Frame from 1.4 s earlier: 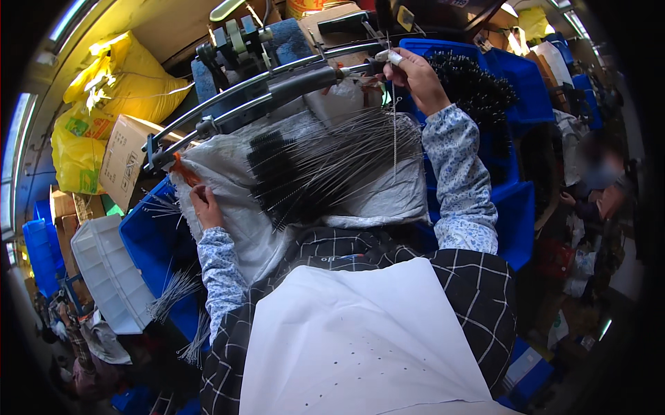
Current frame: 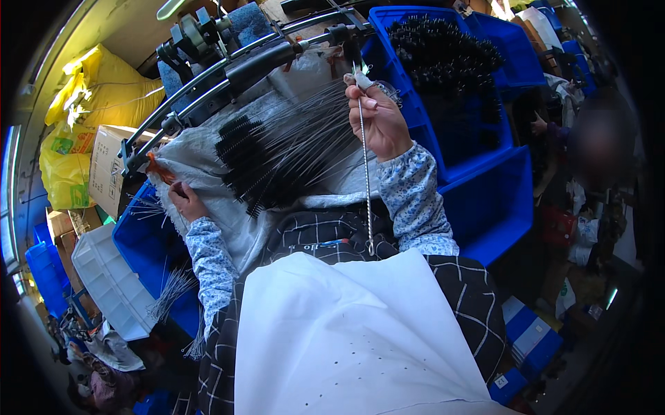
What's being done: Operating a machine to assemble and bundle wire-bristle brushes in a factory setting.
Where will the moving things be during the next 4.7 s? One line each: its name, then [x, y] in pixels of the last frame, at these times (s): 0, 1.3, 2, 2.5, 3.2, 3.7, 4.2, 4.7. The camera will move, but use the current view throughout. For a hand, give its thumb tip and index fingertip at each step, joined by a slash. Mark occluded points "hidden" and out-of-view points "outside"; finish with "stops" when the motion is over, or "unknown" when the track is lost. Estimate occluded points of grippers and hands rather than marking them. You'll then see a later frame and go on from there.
single black wire brush: [363, 119] [425, 63] hidden hidden hidden hidden hidden hidden
bundle of black wire brushes: [286, 150] [286, 150] [308, 141] [326, 146] [458, 187] [519, 247] [464, 211] [458, 214]
left hand: [184, 183]/[180, 183] [167, 187]/[169, 186] [290, 124]/[261, 96] [334, 158]/[317, 117] [450, 214]/[473, 177] [510, 254]/[531, 242] [458, 221]/[471, 199] [469, 195]/[469, 191]
right hand: [366, 77]/[352, 80] [418, 67]/[409, 57] [341, 153]/[331, 170] [359, 123]/[341, 119] [457, 199]/[455, 181] [510, 255]/[521, 250] [450, 216]/[469, 203] [436, 210]/[459, 203]

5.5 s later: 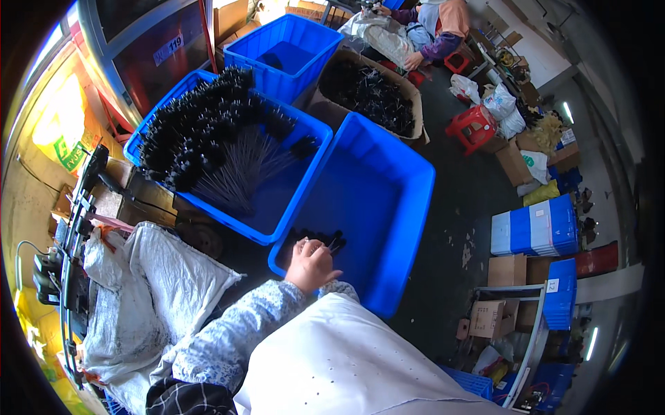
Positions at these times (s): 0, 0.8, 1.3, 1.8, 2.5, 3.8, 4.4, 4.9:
bundle of black wire brushes: [315, 249] [319, 249] [317, 250] [328, 245] [349, 189] [353, 184] [346, 187] [345, 182]
left hand: [335, 272]/[327, 252] [318, 258]/[317, 252] [318, 262]/[317, 254] [329, 286]/[329, 275] [298, 294]/[295, 282] [299, 292]/[298, 276] [269, 294]/[267, 263] [279, 298]/[280, 270]
right hand: [293, 264]/[309, 244] [318, 267]/[334, 249] [304, 258]/[297, 248] [329, 263]/[323, 259] [326, 218]/[352, 220] [333, 208]/[355, 200] [345, 233]/[355, 238] [344, 201]/[351, 205]

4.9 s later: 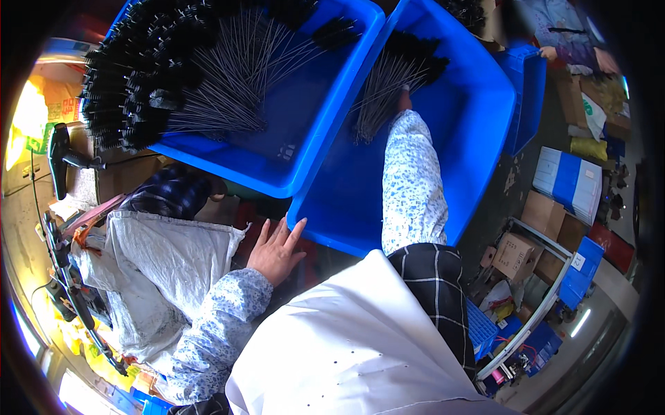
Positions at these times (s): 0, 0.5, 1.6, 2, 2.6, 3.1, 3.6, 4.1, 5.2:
fanned bundle of black wire brushes: hidden hidden [216, 385] [217, 382] [219, 367] [208, 372] outside outside outside
left hand: [303, 254]/[304, 219] [306, 249]/[311, 217] [249, 384]/[255, 382] [227, 379]/[215, 377] [224, 376]/[223, 374] [212, 384]/[210, 382] outside outside/[190, 409] outside/[182, 406]
right hand: [391, 101]/[399, 106] [395, 109]/[400, 112] [187, 363]/[181, 369] [199, 359]/[195, 363] [193, 346]/[185, 346] [194, 341]/[184, 343] [187, 343]/[181, 344] [193, 409]/[174, 402] outside/[155, 414]

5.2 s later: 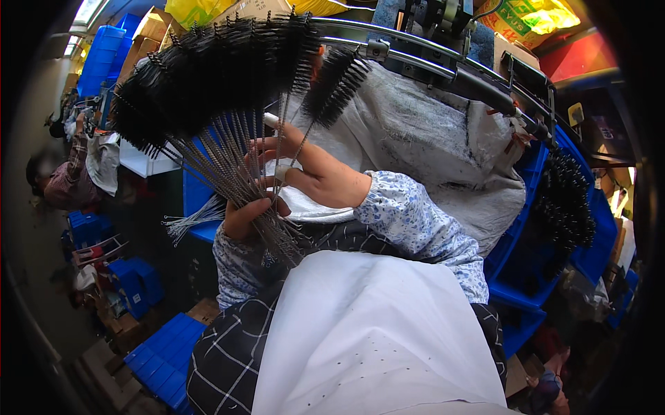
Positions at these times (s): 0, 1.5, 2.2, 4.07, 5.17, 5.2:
fanned bundle of black wire brushes: [229, 140] [312, 154] [316, 150] [320, 145] [302, 144] [302, 142]
bundle of black wire brushes: [201, 218] [204, 213] [222, 215] [223, 157] [304, 143] [306, 141]
left hand: [266, 203]/[261, 161] [204, 204]/[193, 196] [197, 178]/[188, 165] [270, 201]/[257, 167] [195, 154]/[191, 136] [202, 151]/[195, 129]
right hand: [284, 172]/[270, 116] [343, 145]/[352, 121] [347, 161]/[361, 140] [247, 229]/[238, 127] [331, 152]/[338, 120] [329, 155]/[334, 122]

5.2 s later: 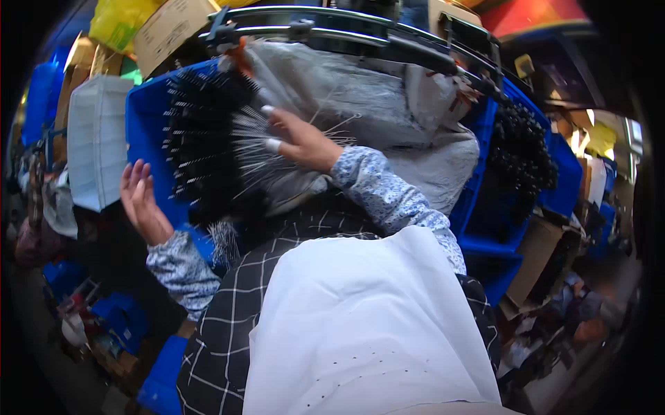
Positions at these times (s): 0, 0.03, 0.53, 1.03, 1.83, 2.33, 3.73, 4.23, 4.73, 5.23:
fanned bundle of black wire brushes: [239, 145] [238, 143] [253, 140] [249, 132] [249, 106] [245, 130] stops
bundle of black wire brushes: [239, 145] [239, 143] [262, 145] [265, 140] hidden hidden hidden hidden hidden hidden
left hand: [137, 185]/[129, 166] [142, 180]/[131, 158] [246, 163]/[263, 117] [243, 152]/[261, 109] [286, 160]/[308, 112] [266, 151]/[289, 107] [266, 151]/[287, 108] [266, 153]/[284, 109] [283, 160]/[306, 118] [86, 98]/[109, 63]
right hand: [270, 146]/[270, 112] [268, 149]/[267, 115] [298, 164]/[294, 134] [312, 164]/[321, 125] [317, 186]/[317, 174] [347, 191]/[342, 180] [349, 178]/[342, 166] [350, 177]/[344, 167] [355, 177]/[351, 167] [278, 159]/[270, 134]

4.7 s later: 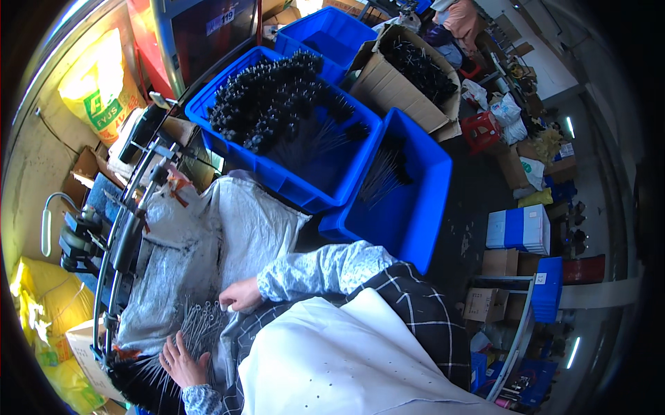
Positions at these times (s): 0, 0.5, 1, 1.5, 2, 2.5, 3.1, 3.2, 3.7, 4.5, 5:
single black wire brush: hidden hidden [139, 319] [123, 244] [120, 196] [113, 191] [107, 191] [104, 200] [94, 218] [111, 179] [167, 285]
single black wire brush: hidden hidden hidden hidden [155, 392] outside [158, 411] [160, 413] outside [154, 408] [126, 351]
right hand: [232, 310]/[225, 308] [198, 370]/[178, 369] [157, 350]/[144, 349] [122, 256]/[113, 243] [107, 206]/[98, 202] [107, 202]/[96, 204] [116, 200]/[107, 184] [114, 206]/[105, 191] [105, 226]/[96, 212] [109, 178]/[111, 167] [142, 263]/[134, 258]

